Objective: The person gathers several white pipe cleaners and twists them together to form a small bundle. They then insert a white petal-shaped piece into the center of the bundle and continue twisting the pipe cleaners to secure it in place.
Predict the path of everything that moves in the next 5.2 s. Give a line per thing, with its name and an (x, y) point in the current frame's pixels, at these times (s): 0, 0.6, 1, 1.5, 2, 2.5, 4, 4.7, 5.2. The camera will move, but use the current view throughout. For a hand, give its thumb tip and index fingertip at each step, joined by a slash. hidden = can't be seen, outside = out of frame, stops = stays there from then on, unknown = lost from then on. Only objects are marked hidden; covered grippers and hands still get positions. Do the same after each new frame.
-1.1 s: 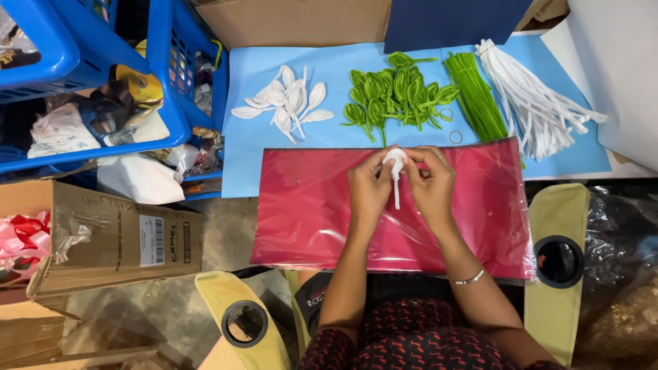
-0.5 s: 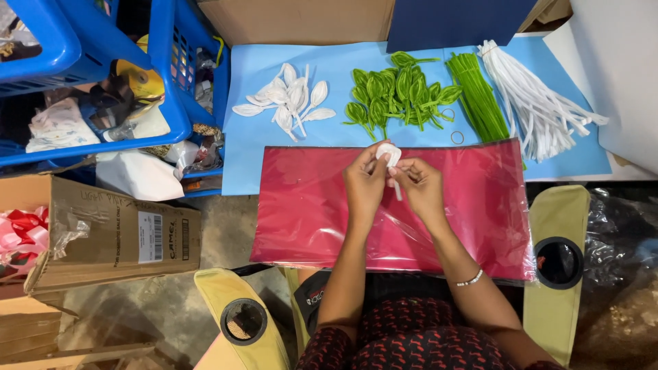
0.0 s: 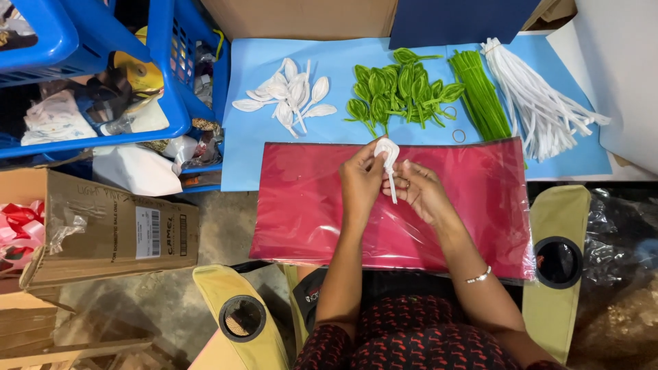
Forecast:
white pipe cleaner petal: (388, 156) (394, 158) (398, 159) (394, 160) (393, 159) (398, 164) (418, 177) (423, 183) (420, 177)
left hand: (384, 158)/(384, 139) (394, 158)/(393, 138) (398, 158)/(396, 137) (393, 158)/(396, 139) (392, 153)/(393, 137) (396, 156)/(404, 138) (416, 177)/(419, 151) (422, 184)/(421, 156) (414, 169)/(420, 149)
right hand: (400, 165)/(391, 166) (402, 173)/(392, 175) (401, 170)/(395, 171) (399, 173)/(393, 175) (397, 180)/(405, 168) (409, 171)/(414, 154) (426, 175)/(422, 176) (436, 181)/(431, 185) (422, 183)/(429, 180)

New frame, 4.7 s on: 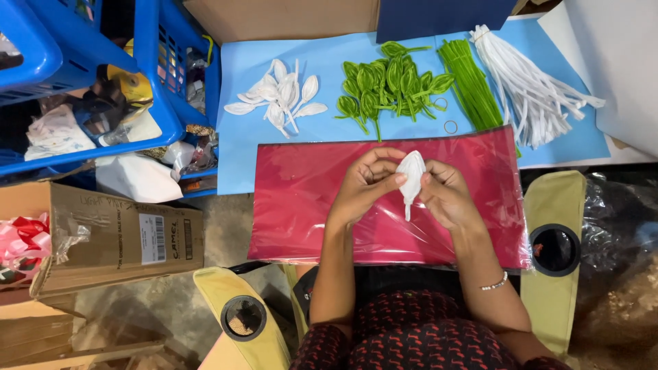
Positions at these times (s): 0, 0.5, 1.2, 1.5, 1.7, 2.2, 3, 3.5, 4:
white pipe cleaner petal: (410, 177) (406, 172) (396, 172) (398, 176) (400, 174) (400, 179) (396, 174) (389, 157) (398, 169)
left hand: (406, 179)/(404, 150) (397, 164)/(404, 143) (397, 161)/(398, 147) (397, 159)/(401, 150) (402, 159)/(401, 146) (396, 163)/(400, 154) (383, 160)/(383, 160) (395, 158)/(385, 122) (395, 164)/(413, 136)
right hand: (425, 175)/(420, 179) (409, 177)/(416, 174) (395, 185)/(403, 175) (401, 180)/(401, 180) (398, 182)/(402, 176) (402, 191)/(410, 163) (406, 186)/(415, 168) (400, 175)/(398, 175) (398, 178)/(407, 164)

